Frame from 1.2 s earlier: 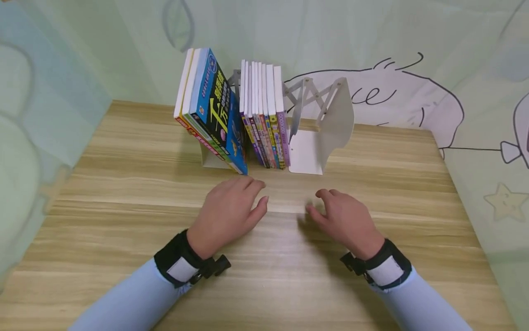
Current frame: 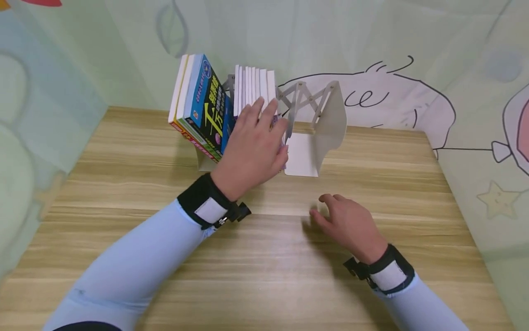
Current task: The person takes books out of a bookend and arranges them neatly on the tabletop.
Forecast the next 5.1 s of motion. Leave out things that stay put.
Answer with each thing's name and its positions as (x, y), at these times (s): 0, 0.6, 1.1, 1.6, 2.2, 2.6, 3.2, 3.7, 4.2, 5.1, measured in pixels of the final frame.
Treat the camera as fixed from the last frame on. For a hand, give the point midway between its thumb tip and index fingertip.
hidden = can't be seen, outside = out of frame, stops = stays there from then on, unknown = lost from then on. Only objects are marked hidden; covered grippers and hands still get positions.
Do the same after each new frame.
purple and white book: (274, 107) (273, 108) (272, 117) (272, 128) (272, 129) (270, 127) (250, 123) (264, 150) (295, 169) (324, 147)
left hand: (274, 134) (272, 140) (278, 147) (267, 139) (273, 154) (256, 138) (226, 135) (246, 155) (267, 163) (276, 179)
right hand: (306, 207) (305, 207) (305, 208) (309, 201) (310, 199) (311, 199) (308, 194) (310, 172) (302, 177) (321, 170)

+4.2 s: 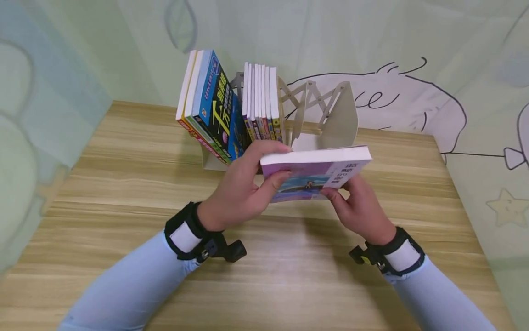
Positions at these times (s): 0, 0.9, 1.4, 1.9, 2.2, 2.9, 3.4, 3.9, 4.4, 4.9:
purple and white book: (314, 174) (342, 151) (329, 161) (326, 163) (327, 161) (372, 151) (406, 138) (393, 155) (377, 162) (375, 164)
left hand: (278, 165) (285, 181) (282, 184) (280, 189) (284, 189) (286, 187) (281, 187) (281, 190) (277, 192) (279, 198)
right hand: (311, 179) (331, 172) (324, 179) (324, 180) (328, 181) (370, 173) (405, 160) (403, 165) (389, 167) (388, 171)

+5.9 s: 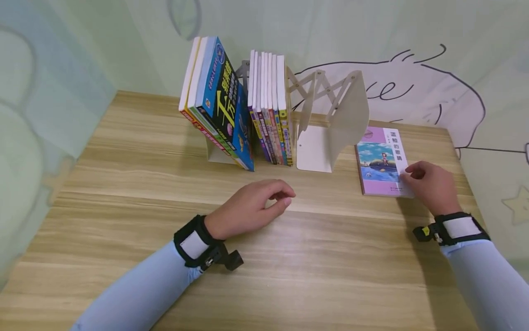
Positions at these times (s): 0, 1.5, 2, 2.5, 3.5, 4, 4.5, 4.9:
yellow Wimpy Kid book: (283, 110) (283, 110) (283, 110) (283, 110) (286, 117) (285, 120) (284, 122) (285, 129)
left hand: (283, 197) (278, 136) (285, 129) (279, 122) (267, 130) (266, 139) (265, 136) (258, 135)
right hand: (390, 173) (333, 197) (321, 206) (321, 207) (321, 209) (322, 209) stops

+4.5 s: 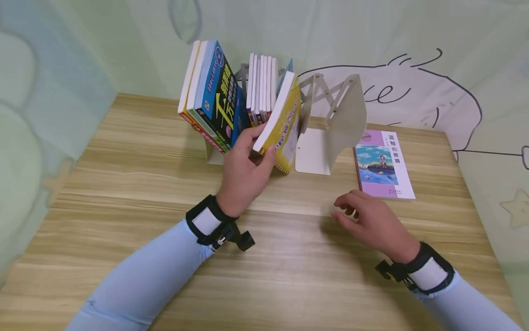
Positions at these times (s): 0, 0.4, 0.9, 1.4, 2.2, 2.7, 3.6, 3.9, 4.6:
yellow Wimpy Kid book: (283, 124) (283, 131) (298, 162) (325, 196) (333, 179) (344, 161) (358, 160) (383, 148) (410, 145)
left hand: (263, 138) (256, 137) (264, 164) (286, 194) (278, 175) (281, 188) (290, 196) (286, 199) (283, 197)
right hand: (323, 211) (324, 209) (326, 199) (318, 195) (328, 199) (334, 193) (363, 174) (389, 164) (416, 159)

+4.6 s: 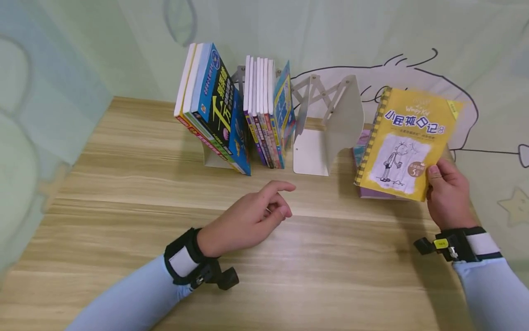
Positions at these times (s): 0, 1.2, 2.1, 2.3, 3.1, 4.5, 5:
yellow Wimpy Kid book: (407, 144) (383, 162) stops
left hand: (281, 198) (279, 208) (277, 212) (276, 211) (276, 205) (279, 149) (270, 142)
right hand: (413, 158) (397, 164) (397, 168) (393, 168) (332, 197) (314, 217) (315, 216)

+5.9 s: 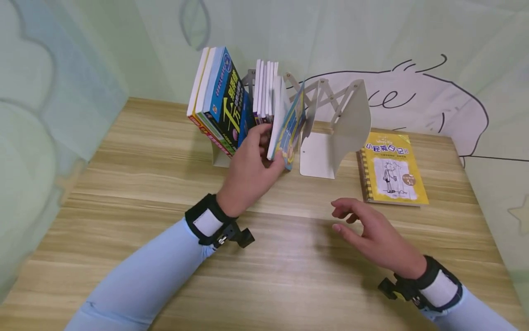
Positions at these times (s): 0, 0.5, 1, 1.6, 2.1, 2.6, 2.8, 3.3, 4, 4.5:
blue book with yellow TV cover: (287, 124) (286, 128) (282, 129) (284, 135) (306, 164) (326, 201) (324, 202) (326, 197) (350, 172) (348, 171)
left hand: (267, 142) (268, 152) (260, 146) (249, 151) (266, 172) (287, 200) (287, 199) (284, 190) (290, 201) (290, 200)
right hand: (322, 215) (321, 216) (321, 215) (323, 212) (328, 203) (331, 204) (330, 208) (334, 208) (344, 197) (345, 196)

